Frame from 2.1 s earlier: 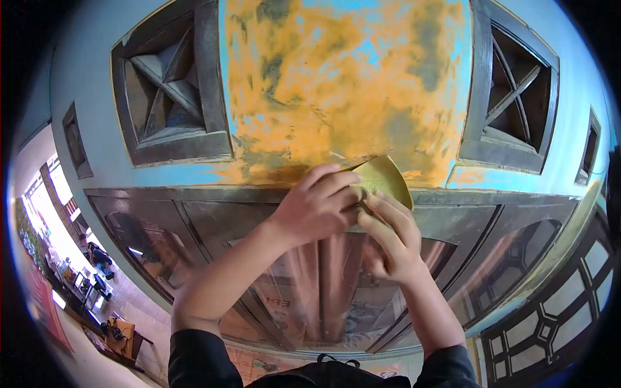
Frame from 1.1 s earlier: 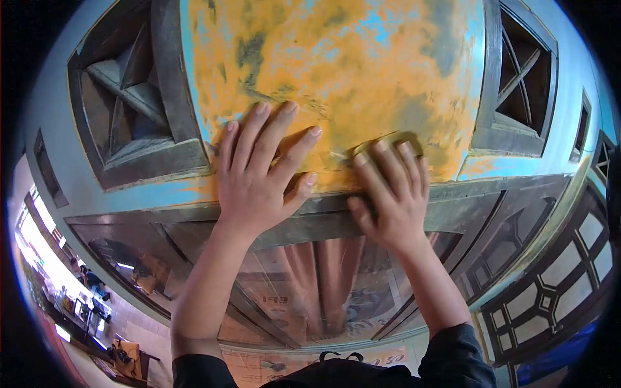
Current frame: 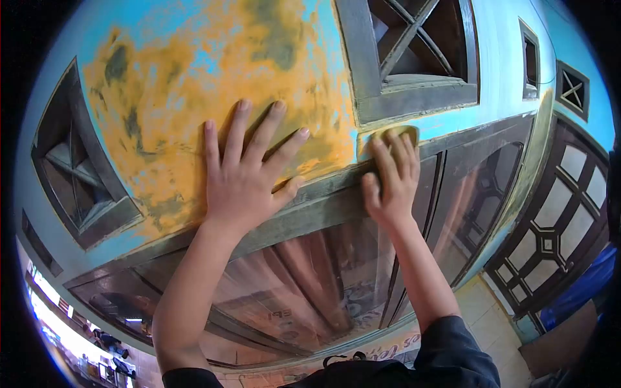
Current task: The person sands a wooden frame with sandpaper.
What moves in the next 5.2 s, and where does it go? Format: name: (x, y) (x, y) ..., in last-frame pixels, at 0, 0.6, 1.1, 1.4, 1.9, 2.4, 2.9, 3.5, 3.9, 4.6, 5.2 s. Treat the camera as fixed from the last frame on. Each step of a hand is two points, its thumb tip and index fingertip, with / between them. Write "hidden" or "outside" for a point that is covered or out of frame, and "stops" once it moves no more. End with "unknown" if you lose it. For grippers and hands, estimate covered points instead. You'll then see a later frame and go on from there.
yellow-green sandpaper sheet: (393, 142) (376, 123) (370, 92) (372, 105) (392, 123) (410, 132) (384, 149) (426, 139) (414, 142) (413, 141) (407, 137)
left hand: (292, 177)/(302, 132) (317, 161)/(326, 116) (316, 150)/(312, 107) (310, 150)/(310, 106) (310, 153)/(312, 109) (325, 163)/(328, 130) (326, 162)/(328, 129) (320, 163)/(327, 132) (322, 165)/(325, 131) (323, 164)/(326, 130) (308, 183)/(321, 152)
right hand: (360, 176)/(369, 142) (352, 176)/(349, 136) (354, 150)/(344, 110) (357, 172)/(341, 136) (373, 169)/(368, 136) (381, 169)/(386, 137) (360, 192)/(359, 161) (387, 172)/(396, 142) (386, 178)/(394, 147) (391, 173)/(399, 142) (374, 177)/(382, 144)

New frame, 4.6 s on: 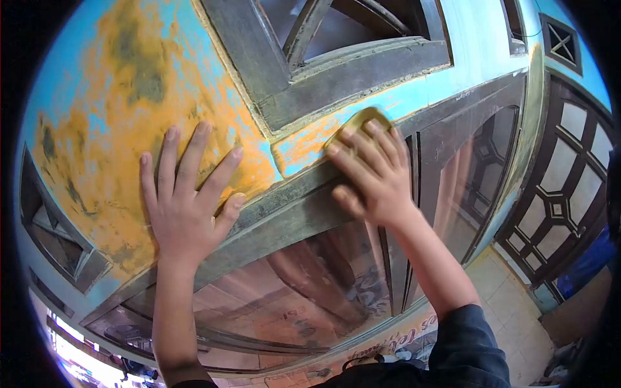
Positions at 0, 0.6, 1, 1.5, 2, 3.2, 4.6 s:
yellow-green sandpaper sheet: (360, 132) (346, 130) (210, 127) (95, 68) (101, 130) (133, 192) (56, 97)
left hand: (239, 191)/(233, 150) (233, 213)/(235, 177) (115, 206)/(94, 166) (112, 225)/(88, 187) (123, 244)/(98, 206) (152, 257)/(123, 222) unknown
right hand: (339, 179)/(339, 138) (315, 189)/(314, 147) (215, 198)/(187, 154) (114, 122)/(91, 79) (125, 203)/(104, 155) (154, 249)/(125, 215) (76, 126)/(56, 122)

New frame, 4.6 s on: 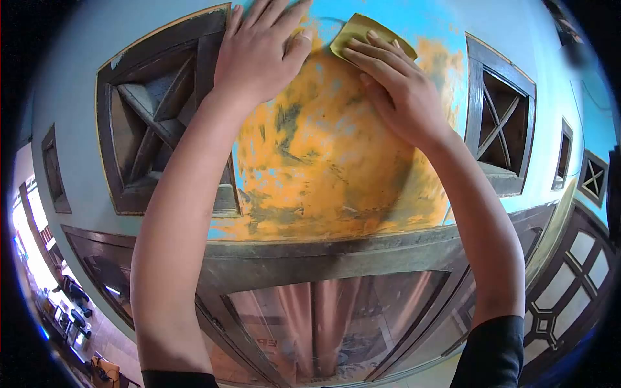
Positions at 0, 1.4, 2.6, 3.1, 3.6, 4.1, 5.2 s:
yellow-green sandpaper sheet: (371, 41) hidden (344, 26) (303, 21) (337, 185) (286, 211) hidden
left hand: (302, 31)/outside outside (364, 85)/(372, 32) (336, 52)/(325, 8) (357, 237)/(366, 190) (323, 250)/(318, 209) unknown
right hand: (360, 83)/(346, 54) (442, 50)/(437, 26) (414, 50)/(414, 23) (426, 53)/(421, 31) (411, 195)/(417, 161) (402, 239)/(415, 209) (311, 234)/(319, 207)

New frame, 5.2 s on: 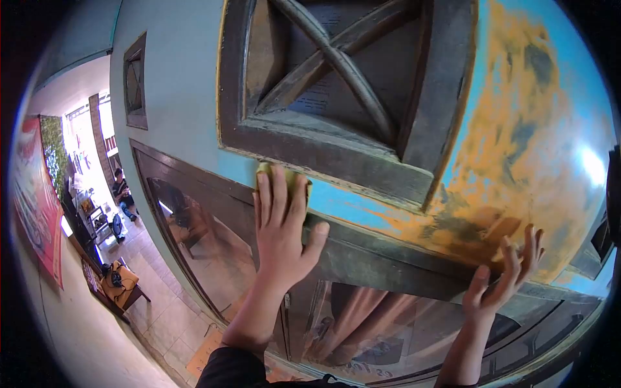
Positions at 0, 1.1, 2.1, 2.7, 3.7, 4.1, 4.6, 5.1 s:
yellow-green sandpaper sheet: hidden (267, 188) (276, 193) (275, 185) (296, 198) (306, 207) (318, 191) (342, 218)
right hand: (487, 263)/(505, 238) (483, 247)/(504, 223) (483, 248)/(504, 223) (481, 246)/(504, 222) (476, 251)/(499, 226) (470, 258)/(495, 231) (481, 239)/(506, 203) (481, 232)/(508, 196)

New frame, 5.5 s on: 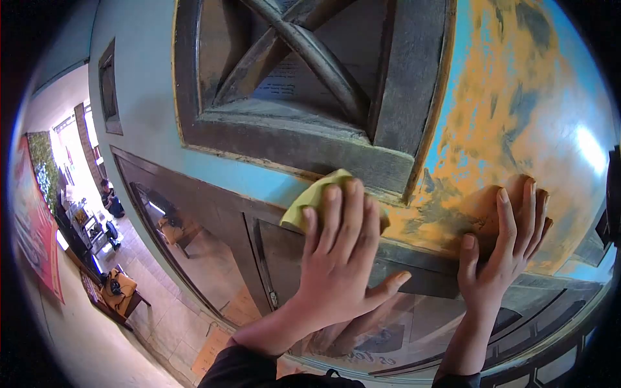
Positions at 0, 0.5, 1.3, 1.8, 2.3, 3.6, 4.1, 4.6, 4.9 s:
yellow-green sandpaper sheet: (332, 204) (302, 209) (238, 176) (241, 179) (243, 183) (308, 208) (333, 195) (368, 228) (391, 222)
left hand: (402, 273)/(361, 199) (370, 264)/(322, 197) (301, 222)/(247, 165) (300, 229)/(248, 170) (312, 239)/(256, 177) (368, 273)/(336, 205) (389, 264)/(362, 192) (420, 280)/(399, 217) (437, 276)/(423, 212)

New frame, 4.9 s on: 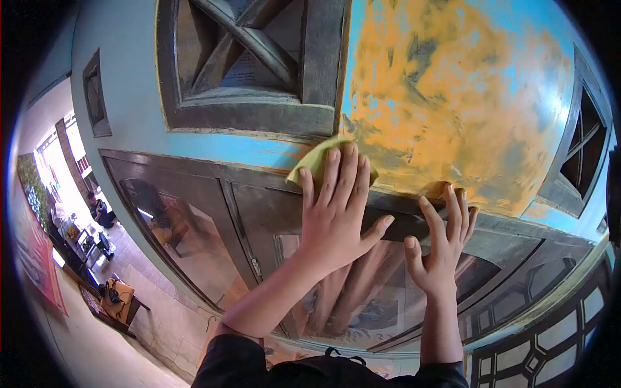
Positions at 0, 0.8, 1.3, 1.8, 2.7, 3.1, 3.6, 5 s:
yellow-green sandpaper sheet: (331, 165) (439, 176) (428, 145) (457, 106) (479, 103) (469, 150) (557, 90) (492, 129)
left hand: (384, 213)/(356, 153) (419, 218)/(436, 210) (365, 159)/(362, 107) (390, 86)/(382, 34) (380, 89)/(389, 33) (377, 91)/(392, 35) (451, 68)/(466, 17) (455, 39)/outside
right hand: (408, 234)/(422, 201) (453, 241)/(445, 184) (400, 199)/(398, 154) (428, 174)/(435, 124) (433, 185)/(435, 126) (433, 220)/(432, 164) (525, 112)/(535, 76) (449, 188)/(455, 139)

